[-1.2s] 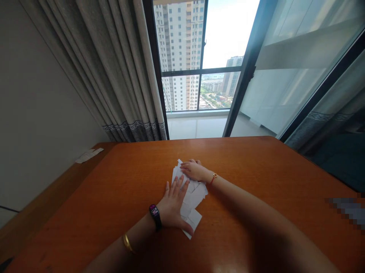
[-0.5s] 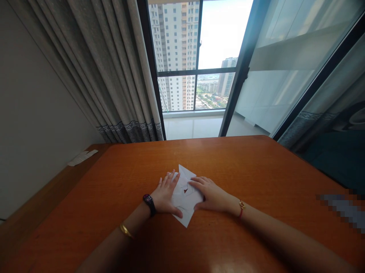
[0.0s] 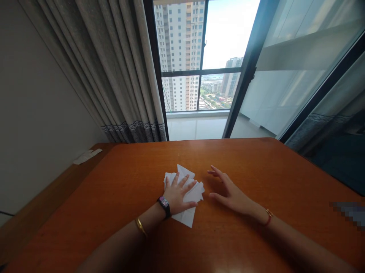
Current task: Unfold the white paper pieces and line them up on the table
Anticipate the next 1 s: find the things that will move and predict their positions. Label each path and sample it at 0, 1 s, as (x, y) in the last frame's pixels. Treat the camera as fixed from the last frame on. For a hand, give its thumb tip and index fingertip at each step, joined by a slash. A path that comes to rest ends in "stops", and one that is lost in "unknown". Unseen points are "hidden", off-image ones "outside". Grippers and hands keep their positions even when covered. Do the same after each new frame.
pile of white paper pieces: (184, 195) (137, 166)
left hand: (198, 206)/(196, 181) (170, 179)/(168, 164)
right hand: (212, 195)/(213, 168) (221, 202)/(217, 189)

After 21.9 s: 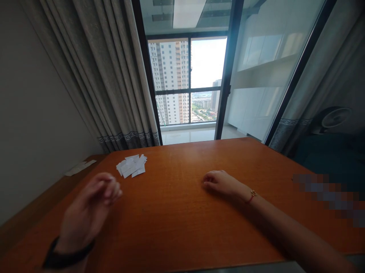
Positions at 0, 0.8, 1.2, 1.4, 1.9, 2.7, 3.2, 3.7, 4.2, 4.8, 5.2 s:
pile of white paper pieces: (132, 166) (132, 166) (132, 166) (132, 166) (132, 166) (135, 165) (174, 181) (177, 181) (180, 182) (177, 177) (177, 177)
notched triangular white paper piece: hidden hidden hidden hidden hidden hidden (176, 164) (180, 166) (195, 153) (186, 182) (161, 161)
right hand: (206, 183)/(205, 184) (206, 181)/(206, 183) (206, 181)/(206, 182) (207, 181)/(207, 181) (207, 183)/(207, 181) (206, 184)/(205, 181) (200, 187)/(199, 179) (185, 167)/(182, 162) (200, 155)/(198, 152) (190, 172)/(186, 171) (193, 174)/(194, 170)

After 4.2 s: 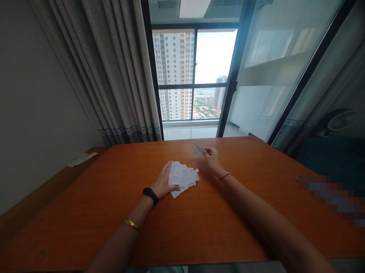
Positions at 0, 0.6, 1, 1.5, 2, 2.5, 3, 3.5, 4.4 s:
pile of white paper pieces: (183, 177) (181, 173) (181, 173) (181, 173) (177, 173) (182, 174) stops
notched triangular white paper piece: (198, 150) (189, 178) (164, 156) (154, 157) (154, 156) (155, 158) (155, 156) (155, 157) (178, 170)
long narrow white paper piece: hidden hidden (192, 170) (194, 162) (203, 164) (203, 164) (203, 164) (203, 164) hidden
small folded white paper piece: hidden hidden hidden hidden hidden (185, 161) (195, 163) hidden hidden
left hand: (180, 189)/(172, 161) (185, 182)/(183, 177) (161, 163)/(165, 164) (161, 167)/(161, 166) (160, 164)/(160, 167) (161, 164)/(160, 167) (163, 163)/(163, 164) (161, 165)/(161, 165) (173, 173)/(179, 174)
right hand: (203, 152)/(201, 149) (193, 168)/(189, 167) (195, 171)/(197, 167) (207, 159)/(206, 159) (172, 188)/(172, 172) (190, 159)/(190, 161) (197, 158)/(199, 155) (178, 156)/(181, 158) (188, 161)/(190, 160)

